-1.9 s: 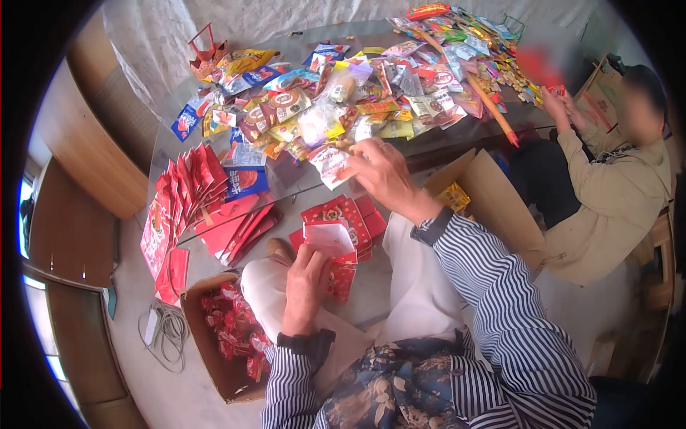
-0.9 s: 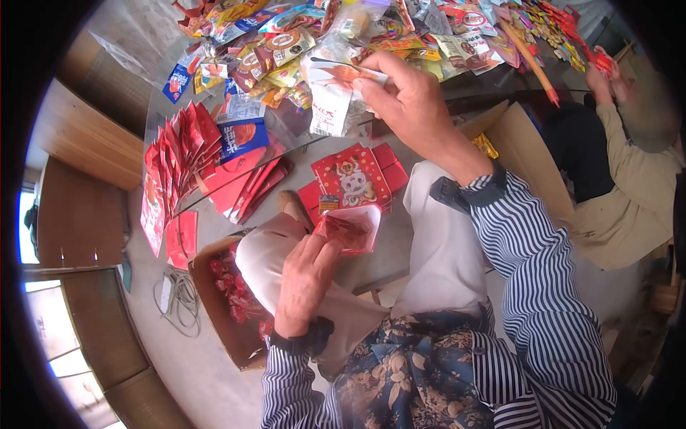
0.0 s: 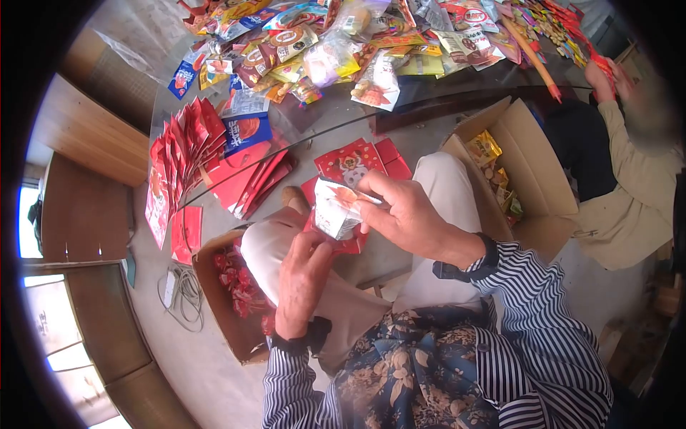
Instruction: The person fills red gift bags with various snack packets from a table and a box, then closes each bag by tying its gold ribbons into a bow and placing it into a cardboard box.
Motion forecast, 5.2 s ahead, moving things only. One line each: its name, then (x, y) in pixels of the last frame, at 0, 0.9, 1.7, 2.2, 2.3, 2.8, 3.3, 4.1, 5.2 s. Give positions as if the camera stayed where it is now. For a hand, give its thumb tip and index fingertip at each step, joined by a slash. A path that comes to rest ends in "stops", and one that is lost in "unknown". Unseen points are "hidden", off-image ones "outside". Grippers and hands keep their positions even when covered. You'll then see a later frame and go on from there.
red gift bag with gold ribbons: (338, 236) (340, 236) (331, 216) (338, 187) (329, 190) stops
small yellow candy: hidden hidden hidden (361, 156) (335, 177) hidden hidden hidden hidden
left hand: (331, 256)/(329, 248) (325, 263)/(326, 253) (313, 241)/(314, 233) (323, 219)/(324, 208) (323, 217)/(323, 209) (313, 224)/(311, 216) (315, 223)/(313, 215) stops
right hand: (358, 205)/(365, 201) (368, 170)/(370, 167) (360, 180)/(361, 174) (366, 164)/(370, 149) (349, 176)/(345, 167) (369, 105)/(368, 102) (363, 90)/(360, 82) (358, 174)/(352, 166) (415, 74)/(413, 54)

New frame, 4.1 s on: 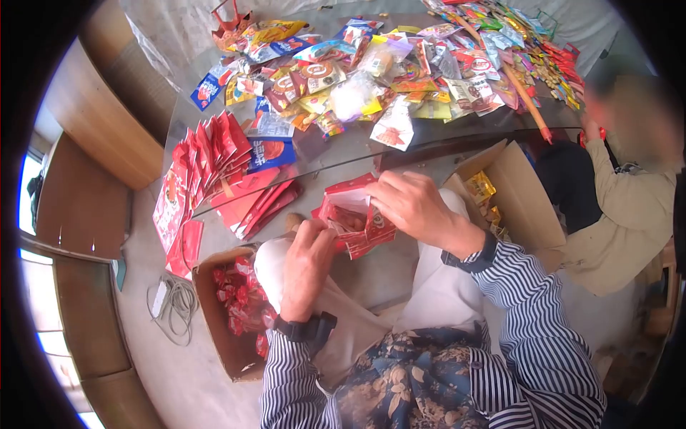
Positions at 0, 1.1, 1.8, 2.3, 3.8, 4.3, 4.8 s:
red gift bag with gold ribbons: (349, 214) (351, 215) (351, 213) (353, 210) (357, 199) (360, 203) (357, 207)
yellow snack packet: (414, 86) (414, 86) (404, 86) (432, 64) hidden hidden hidden
left hand: (333, 244)/(334, 234) (336, 241)/(335, 233) (338, 239)/(338, 231) (341, 236)/(341, 226) (349, 183)/(341, 182) (358, 191)/(354, 186) (347, 206)/(349, 196)
right hand: (378, 202)/(375, 194) (430, 119)/(430, 102) (407, 88)/(405, 83) (424, 68)/(423, 68) (388, 228)/(378, 230) (358, 215)/(358, 217) (365, 204)/(358, 213)

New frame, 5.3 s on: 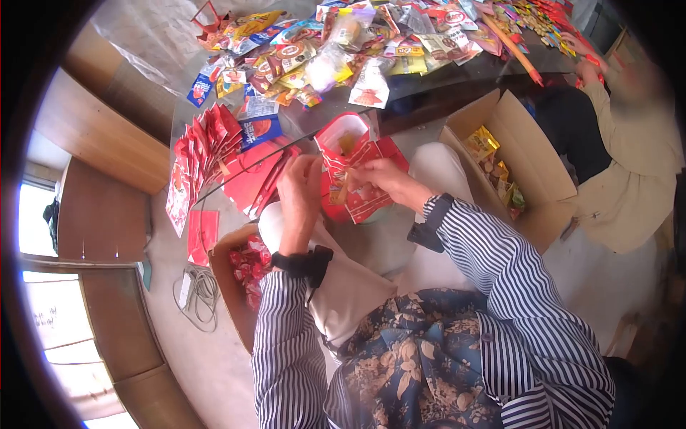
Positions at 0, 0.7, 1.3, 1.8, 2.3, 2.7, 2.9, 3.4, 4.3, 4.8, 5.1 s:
red gift bag with gold ribbons: (346, 163) (346, 156) (344, 157) (346, 172) (351, 172) (350, 174) (353, 174) (355, 177) (354, 179) (347, 173) (345, 171)
left hand: (321, 163)/(320, 163) (344, 159)/(356, 162) (339, 156)/(351, 158) (333, 157)/(344, 157) (345, 162)/(355, 167) (346, 171)/(354, 176) (350, 170)/(359, 174) (350, 174)/(358, 176) (353, 176)/(359, 181) (347, 168)/(356, 169) (346, 168)/(359, 170)
right hand: (350, 169)/(350, 179) (358, 193)/(361, 204) (352, 179)/(344, 190) (364, 219)/(369, 228) (366, 141)/(373, 139) (350, 142)/(351, 137) (356, 146)/(354, 140) (353, 157)/(354, 144) (347, 152)/(347, 149) (364, 168)/(357, 172) (357, 174)/(349, 179)

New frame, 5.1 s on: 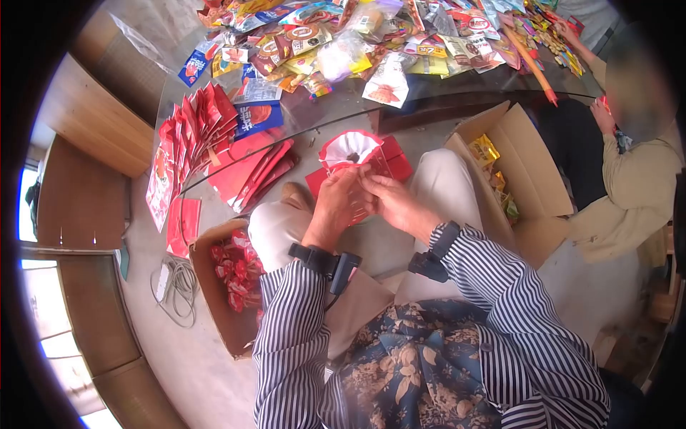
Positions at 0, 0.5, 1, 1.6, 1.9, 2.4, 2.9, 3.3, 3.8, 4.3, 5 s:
red gift bag with gold ribbons: (352, 172) (353, 179) (362, 179) (360, 175) (356, 176) (365, 180) stops
left hand: (354, 169)/(367, 171) (351, 176)/(358, 176) (355, 170)/(362, 173) (357, 162)/(367, 164) (352, 166)/(363, 168) (357, 163)/(362, 166) (346, 157)/(353, 154) (348, 152)/(352, 149) (348, 154)/(350, 152) (353, 161)/(351, 157) (352, 161)/(352, 155)
right hand: (364, 176)/(355, 180) (360, 197)/(362, 211) (388, 179)/(387, 166) (376, 167)/(375, 171) (360, 179)/(356, 186) (375, 178)/(372, 176) (376, 158)/(367, 159) (373, 148)/(363, 148) (364, 150)/(357, 151) (361, 157)/(361, 153) (363, 158)/(365, 157)

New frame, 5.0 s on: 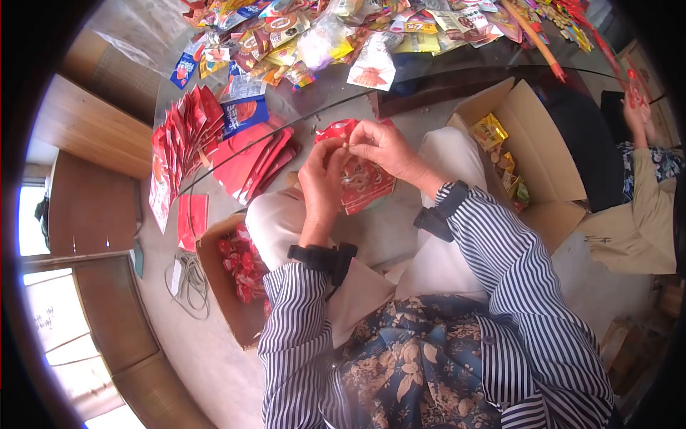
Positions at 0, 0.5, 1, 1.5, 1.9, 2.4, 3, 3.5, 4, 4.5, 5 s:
red gift bag with gold ribbons: (358, 169) (366, 168) (373, 167) (370, 168) (366, 169) (364, 168) (358, 165) stops
left hand: (340, 151)/(339, 144) (340, 141)/(343, 139) (356, 152)/(358, 146) (352, 148)/(349, 141) (347, 145)/(345, 142) (352, 146)/(348, 138) (342, 139)/(349, 141) (331, 136)/(331, 139) (334, 136)/(335, 142) (328, 137)/(328, 140) (325, 139)/(327, 142)
right hand: (351, 148)/(353, 147) (353, 136)/(356, 135) (360, 137)/(363, 136) (360, 141)/(358, 137) (356, 145)/(356, 143) (356, 144)/(360, 138) (351, 138)/(363, 132) (356, 144)/(368, 139) (354, 151)/(354, 150) (366, 149)/(368, 148) (369, 145)/(373, 152)

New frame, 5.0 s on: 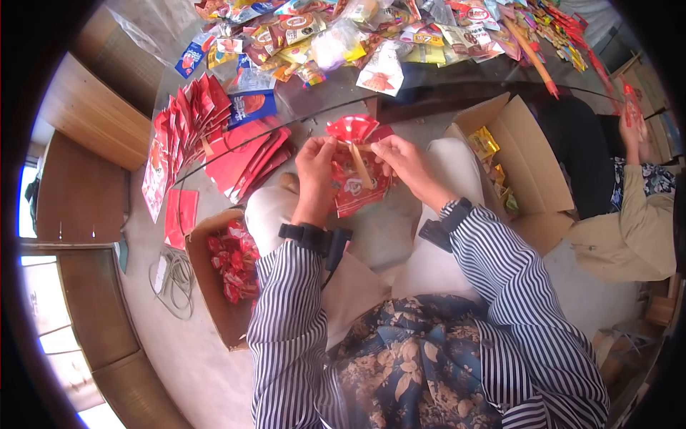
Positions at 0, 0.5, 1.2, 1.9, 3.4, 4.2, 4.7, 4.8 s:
left hand: (331, 137)/(332, 140) (337, 137)/(338, 141) (336, 139)/(338, 145) (338, 139)/(339, 143) (345, 140)/(345, 146) (353, 149)/(353, 152) stops
right hand: (374, 145)/(376, 152) (363, 159)/(363, 163) (373, 154)/(376, 150) (372, 146)/(375, 141) (368, 145)/(368, 147) (367, 150)/(365, 150) (374, 145)/(375, 143) (374, 145)/(374, 143)

